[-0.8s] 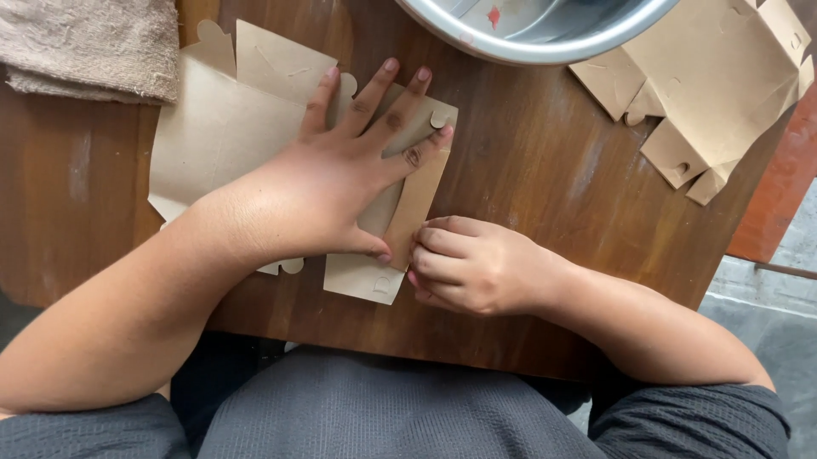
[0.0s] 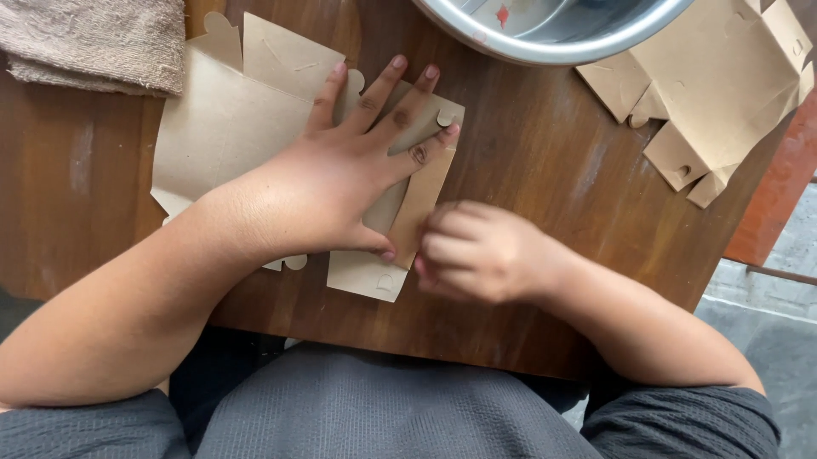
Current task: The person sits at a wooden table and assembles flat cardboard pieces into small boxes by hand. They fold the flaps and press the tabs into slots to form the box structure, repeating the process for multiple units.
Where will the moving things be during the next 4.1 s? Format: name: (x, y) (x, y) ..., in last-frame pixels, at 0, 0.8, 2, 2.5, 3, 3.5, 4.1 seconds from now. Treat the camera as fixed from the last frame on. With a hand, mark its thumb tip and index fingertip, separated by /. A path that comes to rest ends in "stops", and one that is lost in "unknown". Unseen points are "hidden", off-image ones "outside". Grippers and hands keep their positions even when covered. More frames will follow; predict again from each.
right hand: (413, 274)/(437, 265) (406, 281)/(428, 275) (432, 222)/(447, 220) (427, 245)/(457, 246) (416, 273)/(442, 271) (439, 206)/(457, 206) (423, 247)/(446, 246)

